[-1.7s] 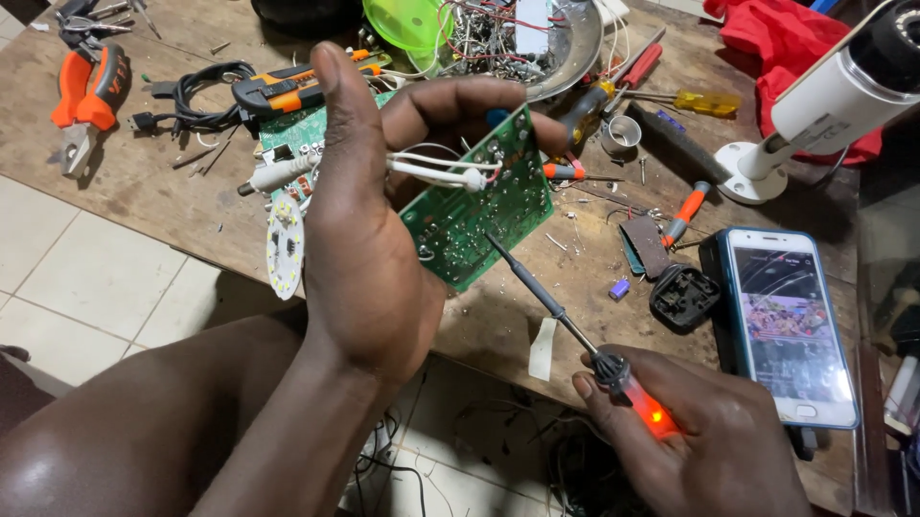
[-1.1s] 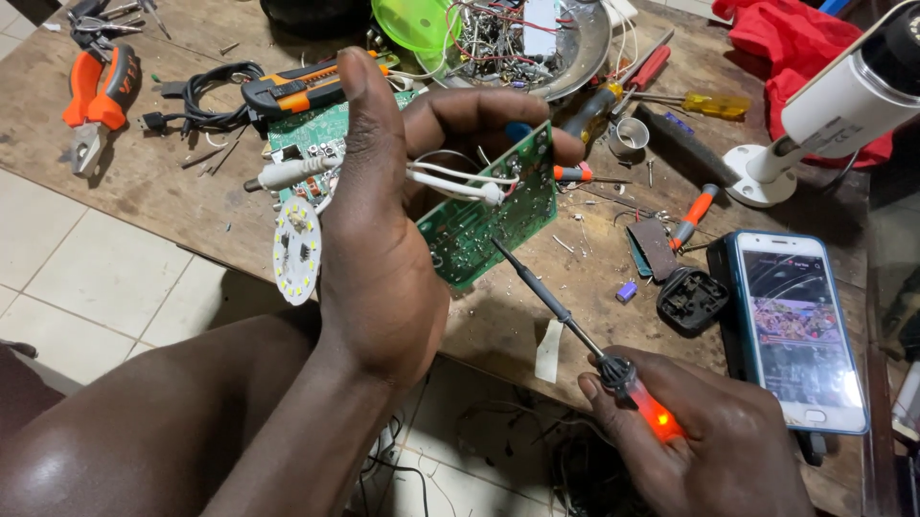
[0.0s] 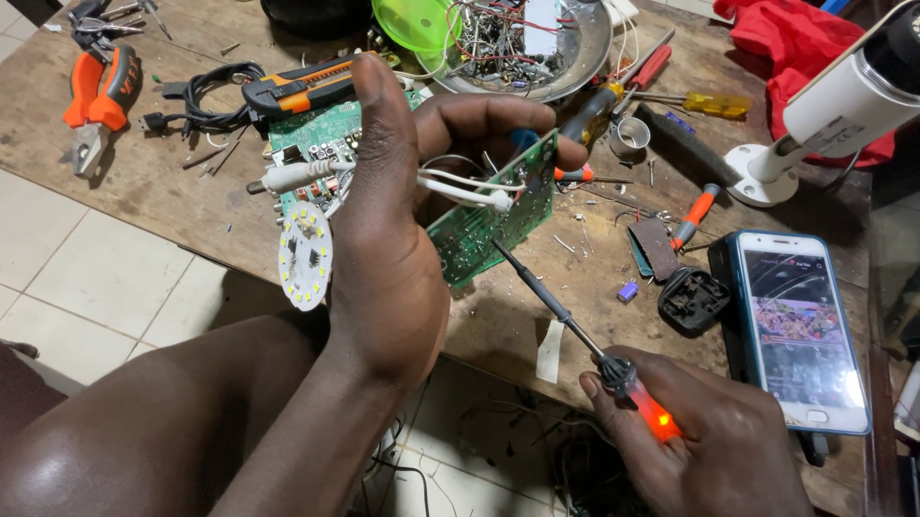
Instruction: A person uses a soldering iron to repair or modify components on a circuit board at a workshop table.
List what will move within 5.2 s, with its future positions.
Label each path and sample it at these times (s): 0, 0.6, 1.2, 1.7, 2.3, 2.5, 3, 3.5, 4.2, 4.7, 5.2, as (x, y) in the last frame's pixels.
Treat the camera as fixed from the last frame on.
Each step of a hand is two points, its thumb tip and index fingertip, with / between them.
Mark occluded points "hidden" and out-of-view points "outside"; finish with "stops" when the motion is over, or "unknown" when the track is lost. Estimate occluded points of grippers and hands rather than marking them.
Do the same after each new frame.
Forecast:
green circuit board with attached wires and LED disc: (493, 217) (492, 214) (491, 214) (479, 205) (478, 207) (475, 202) (477, 191) (472, 188) (473, 192) stops
left hand: (362, 72)/(551, 120) (363, 76)/(547, 120) (364, 76)/(543, 118) (326, 62)/(506, 94) (319, 71)/(487, 91) (319, 77)/(478, 92) (299, 77)/(468, 73) (291, 79)/(455, 73) (296, 78)/(465, 82) stops
right hand: (598, 395)/(597, 368) (591, 393)/(593, 373) (582, 399)/(580, 372) (596, 389)/(605, 361) (622, 388)/(619, 345) (615, 387)/(614, 349) (579, 393)/(581, 378) (578, 397)/(578, 374) (586, 395)/(584, 381) stops

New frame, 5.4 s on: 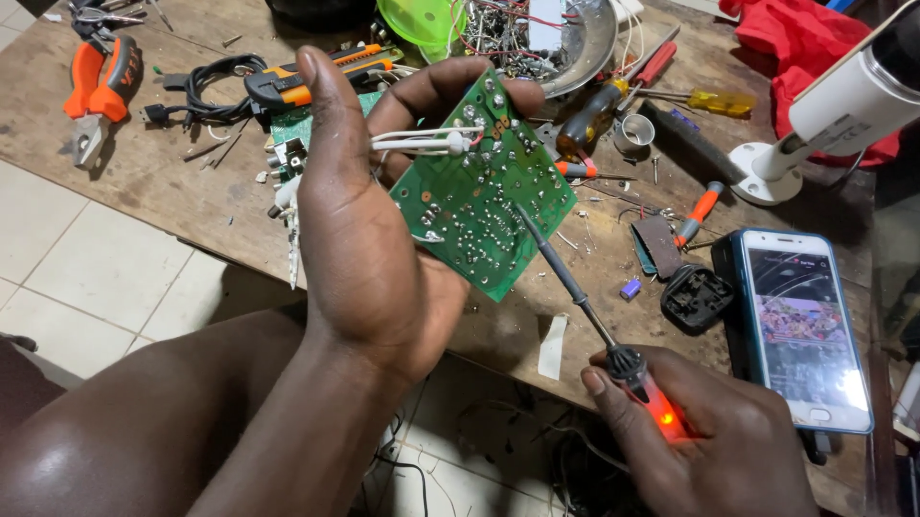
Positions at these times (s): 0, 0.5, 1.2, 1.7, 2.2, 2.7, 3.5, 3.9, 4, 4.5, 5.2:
green circuit board with attached wires and LED disc: (483, 188) (485, 187) (482, 188) (484, 187) (483, 191) (481, 188) (488, 203) (493, 207) (495, 208) (504, 213) (485, 198)
left hand: (303, 63)/(479, 72) (306, 60)/(480, 72) (302, 64)/(478, 73) (307, 63)/(478, 72) (309, 67)/(478, 77) (304, 66)/(475, 76) (353, 36)/(547, 107) (374, 42)/(556, 120) (379, 43)/(561, 125) (396, 53)/(567, 128) (351, 45)/(536, 100)

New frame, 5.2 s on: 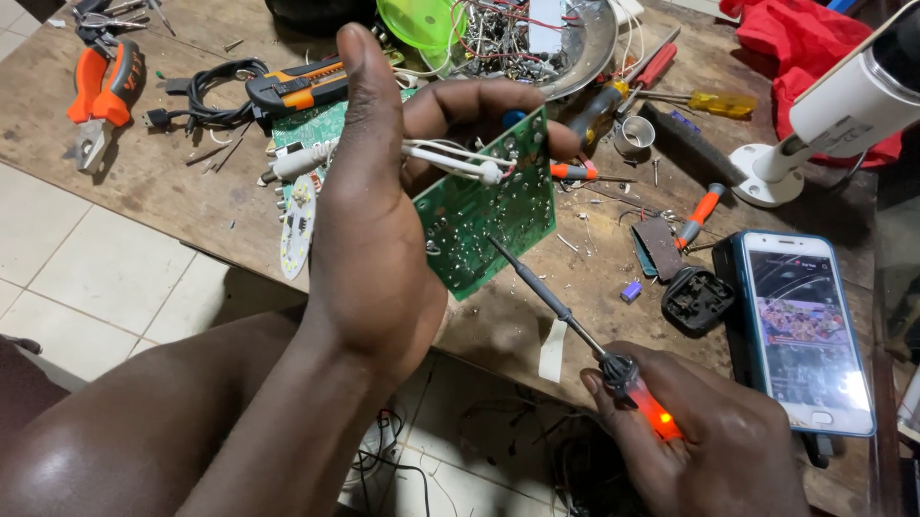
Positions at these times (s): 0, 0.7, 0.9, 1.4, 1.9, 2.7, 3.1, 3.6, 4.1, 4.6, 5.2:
soldering iron with red light: (617, 371) (626, 363) (622, 365) (595, 390) (590, 391) (617, 373) (618, 376) (613, 377) (619, 375) stops
left hand: (353, 53)/(539, 105) (347, 65)/(513, 100) (355, 64)/(520, 101) (343, 64)/(516, 94) (328, 75)/(503, 88) (313, 80)/(484, 92) stops
right hand: (596, 391)/(605, 358) (630, 387)/(617, 340) (616, 392)/(614, 348) (561, 415)/(552, 412) (563, 416)/(553, 405) (589, 403)/(587, 373) (590, 403)/(586, 377) stops

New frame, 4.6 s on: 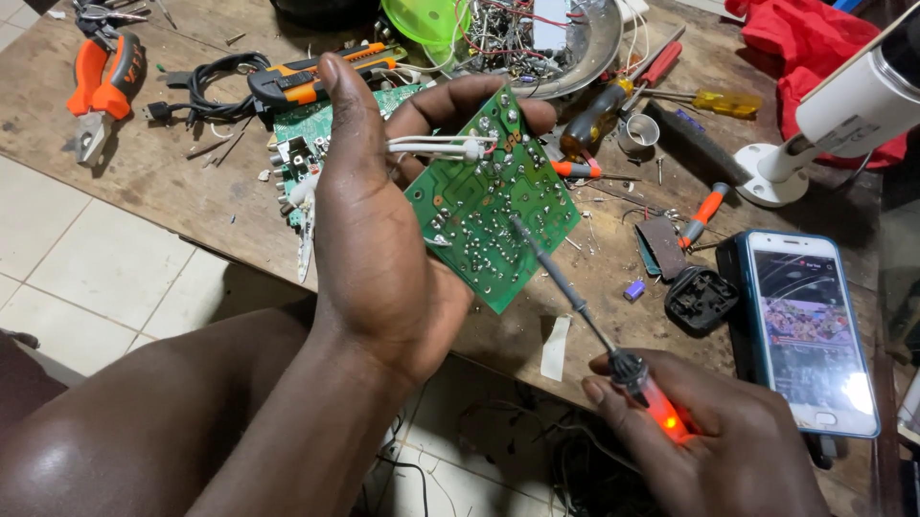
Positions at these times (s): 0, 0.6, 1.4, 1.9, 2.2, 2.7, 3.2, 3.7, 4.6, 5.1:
green circuit board with attached wires and LED disc: (492, 201) (494, 201) (495, 202) (495, 201) (495, 202) (495, 201) (499, 205) (497, 202) (502, 212) (510, 218)
left hand: (322, 72)/(497, 86) (322, 71)/(496, 87) (329, 74)/(500, 89) (326, 72)/(500, 87) (324, 73)/(501, 89) (325, 72)/(502, 86) (328, 67)/(507, 90) (323, 61)/(520, 88) (375, 60)/(558, 120) (396, 71)/(573, 134)
right hand: (599, 398)/(597, 377) (596, 401)/(595, 377) (597, 394)/(598, 374) (594, 404)/(593, 380) (603, 393)/(601, 378) (598, 398)/(597, 379) (597, 400)/(596, 380) (595, 401)/(595, 381) (607, 398)/(614, 362) (609, 405)/(614, 361)

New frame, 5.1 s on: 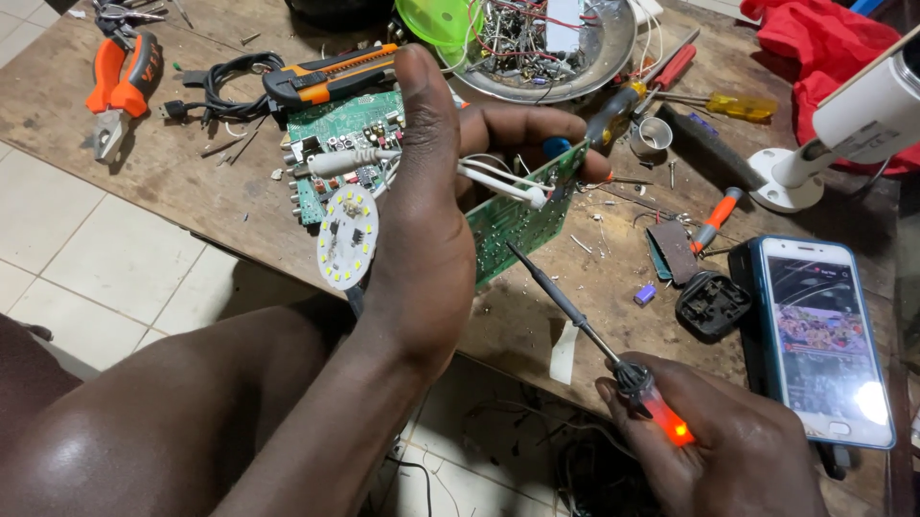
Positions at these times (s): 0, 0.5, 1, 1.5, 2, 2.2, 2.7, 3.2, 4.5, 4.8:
green circuit board with attached wires and LED disc: (523, 218) (514, 211) (512, 211) (508, 208) (516, 211) (524, 213) (528, 210) (515, 205) (498, 203) (499, 204)
left hand: (413, 71)/(587, 135) (391, 70)/(571, 118) (367, 68)/(546, 106) (362, 64)/(546, 103) (400, 55)/(581, 128) (415, 66)/(586, 135) (425, 74)/(592, 139) (406, 69)/(569, 121) (356, 69)/(529, 97) (358, 70)/(528, 102)
right hand: (617, 408)/(622, 364) (590, 406)/(590, 385) (604, 399)/(605, 372) (612, 403)/(611, 366) (611, 403)/(615, 371) (611, 406)/(616, 373) (613, 401)/(615, 382) (626, 412)/(630, 358) (627, 408)/(626, 359) (621, 400)/(620, 366)

